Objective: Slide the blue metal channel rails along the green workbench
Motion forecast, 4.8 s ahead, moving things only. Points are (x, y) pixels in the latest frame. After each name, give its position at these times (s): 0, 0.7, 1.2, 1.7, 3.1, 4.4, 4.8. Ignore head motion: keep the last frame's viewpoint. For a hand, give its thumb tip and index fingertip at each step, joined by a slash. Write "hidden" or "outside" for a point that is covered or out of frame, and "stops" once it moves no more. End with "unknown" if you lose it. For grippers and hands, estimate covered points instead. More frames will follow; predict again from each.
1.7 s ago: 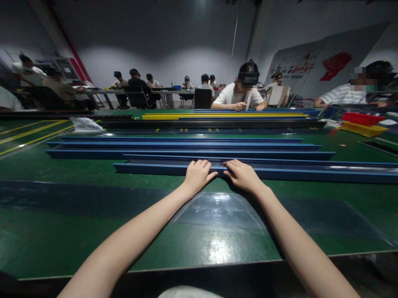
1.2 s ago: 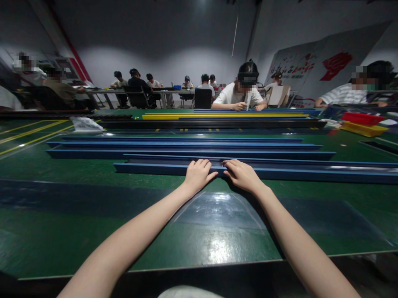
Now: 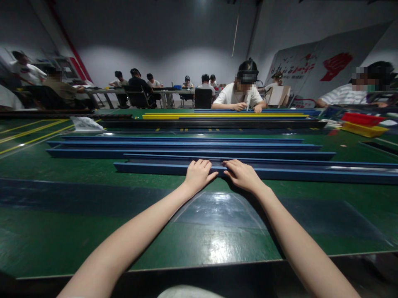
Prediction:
blue metal channel rail: (261, 170) (261, 170) (261, 170) (261, 170) (261, 169) (249, 168) (249, 168)
right hand: (226, 172)/(223, 168) (225, 172)/(223, 168) (226, 172)/(226, 171) (225, 172)/(227, 173) (225, 172)/(226, 171) (208, 168)/(210, 169) (196, 169)/(200, 170)

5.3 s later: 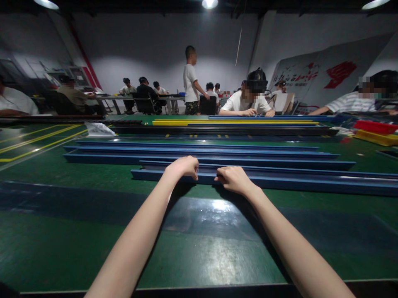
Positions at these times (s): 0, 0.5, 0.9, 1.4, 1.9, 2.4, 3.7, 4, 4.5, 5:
blue metal channel rail: (272, 179) (281, 180) (283, 181) (283, 181) (283, 181) (285, 181) (282, 182) stops
left hand: (197, 180)/(194, 176) (211, 180)/(209, 177) (212, 181)/(211, 176) (205, 177)/(205, 171) (199, 179)/(196, 176) (209, 180)/(207, 177) (195, 184)/(197, 176) (194, 183)/(196, 176) (195, 183)/(197, 175) (196, 183)/(199, 173)
right hand: (217, 178)/(221, 179) (232, 178)/(236, 181) (227, 181)/(230, 180) (223, 181)/(223, 178) (224, 179)/(226, 180) (235, 179)/(237, 181) (229, 181)/(234, 180) (223, 183)/(225, 175) stops

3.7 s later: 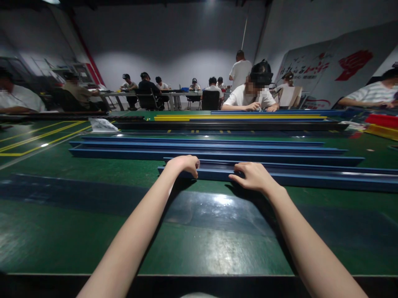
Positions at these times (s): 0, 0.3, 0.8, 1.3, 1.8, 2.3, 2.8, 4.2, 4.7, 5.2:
right hand: (230, 175)/(235, 175) (224, 177)/(226, 170) (225, 177)/(226, 170) (225, 177)/(226, 171) (224, 174)/(225, 173) (229, 173)/(231, 175) (231, 173)/(235, 175) (223, 177)/(227, 176) stops

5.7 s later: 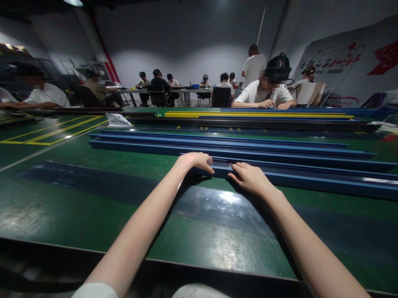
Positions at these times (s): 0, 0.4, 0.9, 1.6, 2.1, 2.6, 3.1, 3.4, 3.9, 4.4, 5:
blue metal channel rail: (294, 180) (292, 179) (291, 179) (291, 179) (291, 179) (292, 179) (295, 178) (296, 179) (297, 179) (299, 179) (320, 180)
left hand: (214, 174)/(212, 166) (202, 171)/(203, 164) (194, 170)/(196, 163) (191, 169)/(189, 163) (191, 169)/(184, 166) (193, 171)/(185, 167) (206, 172)/(202, 166) (214, 176)/(211, 168) (210, 175)/(207, 169) (206, 168)/(203, 164) (231, 163)/(233, 157)
right hand: (230, 174)/(234, 174) (230, 174)/(234, 173) (230, 174)/(234, 173) (230, 174)/(233, 173) (230, 174)/(233, 173) (231, 174)/(234, 173) (230, 174)/(234, 174) (231, 174)/(234, 174) (231, 174)/(234, 174) (231, 174)/(234, 173) (255, 159)/(257, 162)

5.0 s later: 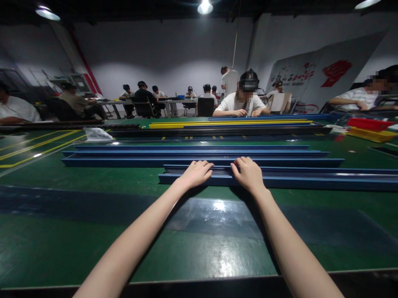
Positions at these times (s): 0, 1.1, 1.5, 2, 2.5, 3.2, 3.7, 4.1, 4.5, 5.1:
blue metal channel rail: (284, 180) (284, 180) (277, 179) (270, 179) (265, 179) (253, 178) (236, 176) (232, 176) (224, 177) (219, 176)
left hand: (211, 171)/(213, 165) (204, 166)/(200, 169) (191, 164)/(186, 168) (181, 164)/(178, 168) (192, 168)/(190, 167) (212, 168)/(208, 169) (184, 166)/(184, 167) (184, 166)/(183, 166) (207, 167)/(203, 167) (194, 165)/(194, 167)
right hand: (232, 165)/(235, 168) (234, 165)/(235, 170) (243, 164)/(243, 170) (240, 181)/(241, 166) (235, 180)/(237, 168) (223, 181)/(225, 166) (235, 177)/(238, 165) (228, 176)/(231, 164) (216, 179)/(220, 165) (224, 178)/(226, 165)

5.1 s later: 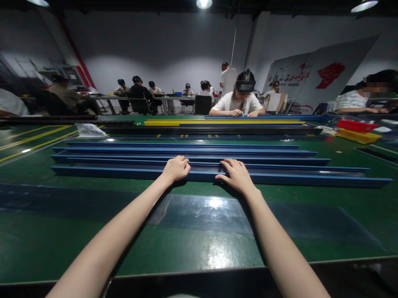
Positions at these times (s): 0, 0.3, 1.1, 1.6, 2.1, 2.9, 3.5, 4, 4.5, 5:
blue metal channel rail: (211, 174) (209, 173) (206, 169) (206, 166) (206, 159) stops
blue metal channel rail: (185, 148) (185, 148) (185, 148) (185, 148) (185, 148) (185, 148) (185, 148) (190, 146) (192, 147) (191, 130)
left hand: (187, 163)/(187, 164) (185, 163)/(185, 164) (173, 160)/(171, 157) (172, 157)/(171, 155) (173, 151)/(172, 149) (172, 147)/(172, 147) (177, 144)/(175, 145) (190, 143)/(192, 135) (190, 143)/(192, 134) (186, 130)/(188, 117)
right hand: (216, 176)/(219, 163) (213, 175)/(218, 162) (213, 170)/(220, 157) (213, 166)/(219, 157) (210, 159)/(217, 151) (209, 154)/(216, 148) (212, 149)/(217, 148) (216, 142)/(216, 137) (216, 142)/(216, 134) (216, 127)/(218, 118)

